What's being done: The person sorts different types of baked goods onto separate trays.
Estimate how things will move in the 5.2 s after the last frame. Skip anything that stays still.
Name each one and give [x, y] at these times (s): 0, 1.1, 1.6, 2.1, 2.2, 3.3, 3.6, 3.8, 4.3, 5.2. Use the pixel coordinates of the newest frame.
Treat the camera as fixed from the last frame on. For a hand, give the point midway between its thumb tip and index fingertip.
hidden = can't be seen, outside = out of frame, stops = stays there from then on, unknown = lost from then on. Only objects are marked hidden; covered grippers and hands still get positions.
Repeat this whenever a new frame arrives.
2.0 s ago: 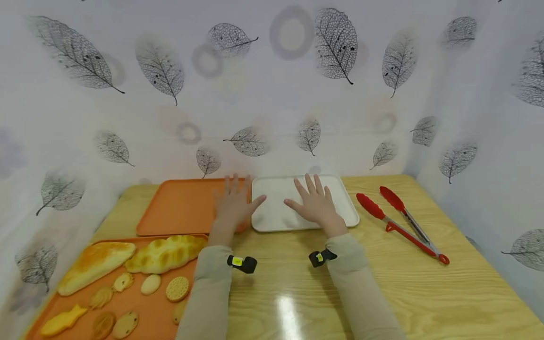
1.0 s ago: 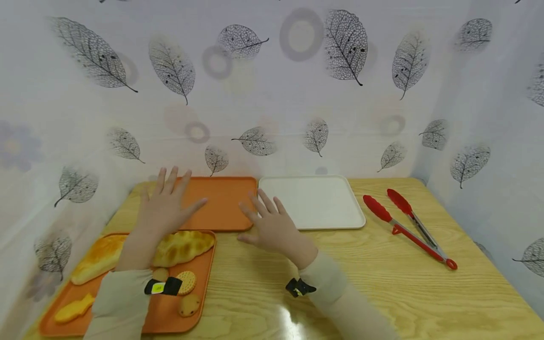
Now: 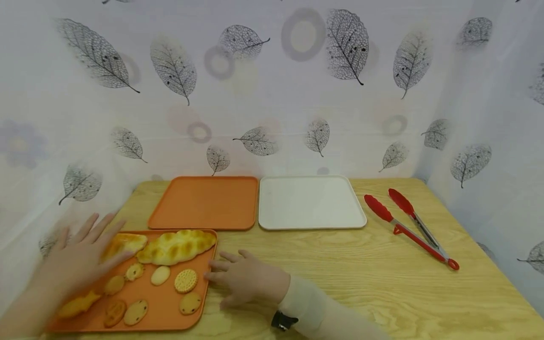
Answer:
large orange tray: [138, 279] [194, 285] [234, 286] [270, 281] [276, 280] [295, 273] stops
left hand: [128, 233] [131, 281] [168, 281] [205, 271] [210, 269] unknown
right hand: [209, 294] [269, 298] [305, 294] [339, 290] [344, 288] [384, 228] [402, 222] [409, 227] [414, 232] [423, 234]

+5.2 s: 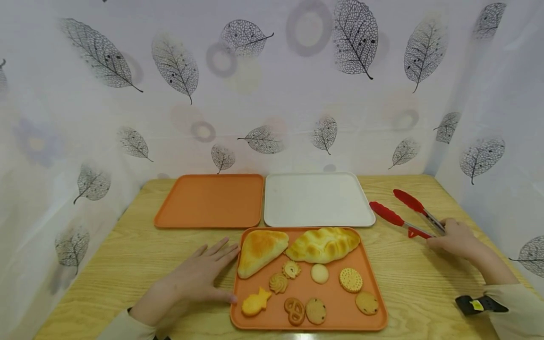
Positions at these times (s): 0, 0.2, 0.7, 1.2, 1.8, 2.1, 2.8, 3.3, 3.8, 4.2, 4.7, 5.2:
red and steel tongs: [422, 224] [422, 224] [423, 224] [431, 216] [421, 219] [408, 229] [391, 240] [390, 238] [397, 230] [401, 224] [384, 205] [353, 187]
long ridged bread: [323, 245] [323, 245] [323, 245] [323, 245] [323, 245] [323, 245] [323, 245] [323, 243] [328, 234] [331, 224] [312, 207] [291, 193]
right hand: [435, 233] [435, 231] [431, 227] [437, 221] [426, 223] [413, 232] [394, 243] [390, 241] [400, 235] [405, 229] [386, 209] [356, 187]

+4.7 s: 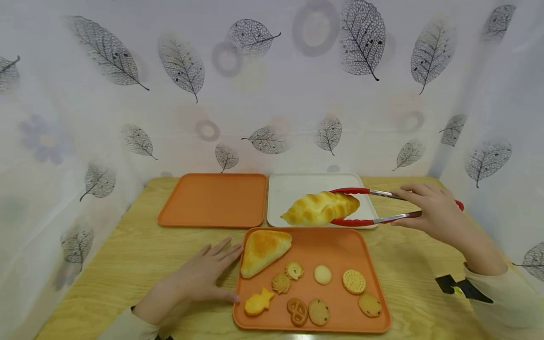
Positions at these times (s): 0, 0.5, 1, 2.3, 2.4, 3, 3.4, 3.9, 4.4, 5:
red and steel tongs: [390, 207] [359, 187] [321, 172] [252, 172] [249, 173] [243, 176] [244, 174] [255, 170] [277, 178] [313, 195]
long ridged bread: [320, 208] [298, 192] [267, 181] [212, 187] [209, 188] [206, 183] stops
right hand: [391, 211] [360, 188] [322, 174] [250, 172] [248, 173] [243, 178] [244, 176] [254, 172] [277, 180] [315, 197]

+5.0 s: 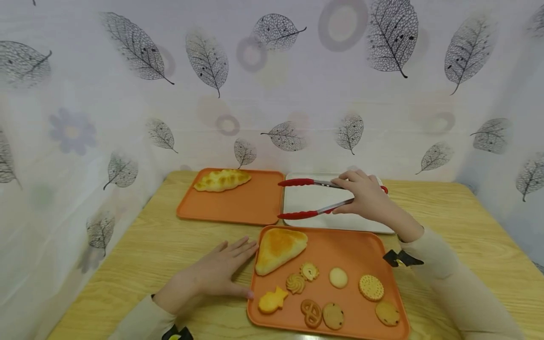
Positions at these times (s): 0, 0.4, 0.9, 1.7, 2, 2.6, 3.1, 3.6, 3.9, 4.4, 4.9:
red and steel tongs: [330, 195] [340, 216] [341, 230] [333, 227] [336, 223] [343, 212] [332, 194] [309, 183] [298, 182] [290, 182] [290, 181]
triangular bread: [279, 248] [279, 248] [279, 248] [279, 241] [281, 237] [290, 219] [281, 200] [265, 191] [257, 190] [250, 190] [251, 190]
right hand: [332, 198] [342, 216] [343, 231] [332, 228] [335, 225] [345, 214] [334, 197] [310, 186] [299, 184] [292, 184] [292, 183]

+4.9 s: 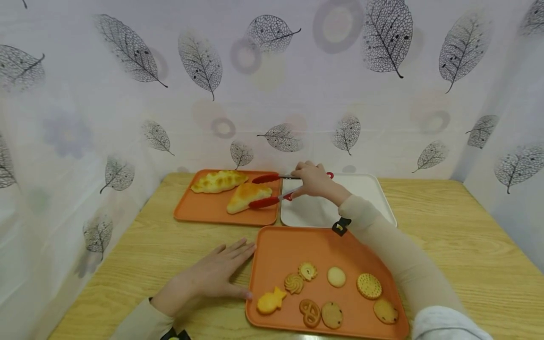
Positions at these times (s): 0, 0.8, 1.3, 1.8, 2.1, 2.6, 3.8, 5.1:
red and steel tongs: [287, 186] [319, 194] [348, 216] [367, 241] [365, 248] [360, 253] [376, 230] [404, 191]
small scalloped cookie with dark marks: [307, 271] [307, 271] [307, 271] [307, 271] [307, 271] [307, 271] [322, 237] [360, 181]
right hand: [290, 188] [321, 196] [352, 219] [368, 244] [366, 251] [363, 255] [382, 233] [413, 194]

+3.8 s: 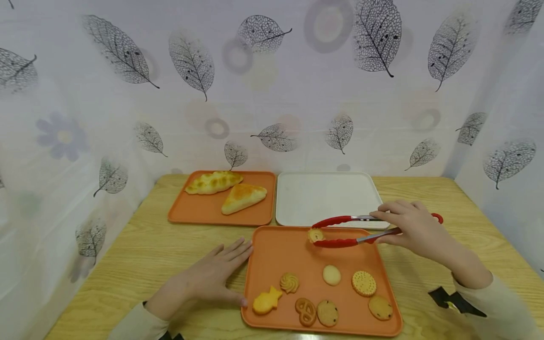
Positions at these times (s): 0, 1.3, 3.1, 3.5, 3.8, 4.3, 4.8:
red and steel tongs: [369, 228] [396, 188] [395, 187] [388, 194] [384, 208] [381, 231] [378, 247]
small scalloped cookie with dark marks: [316, 236] [353, 180] [357, 184] stops
right hand: [374, 231] [404, 192] [397, 188] [392, 198] [387, 213] [385, 235] [382, 250]

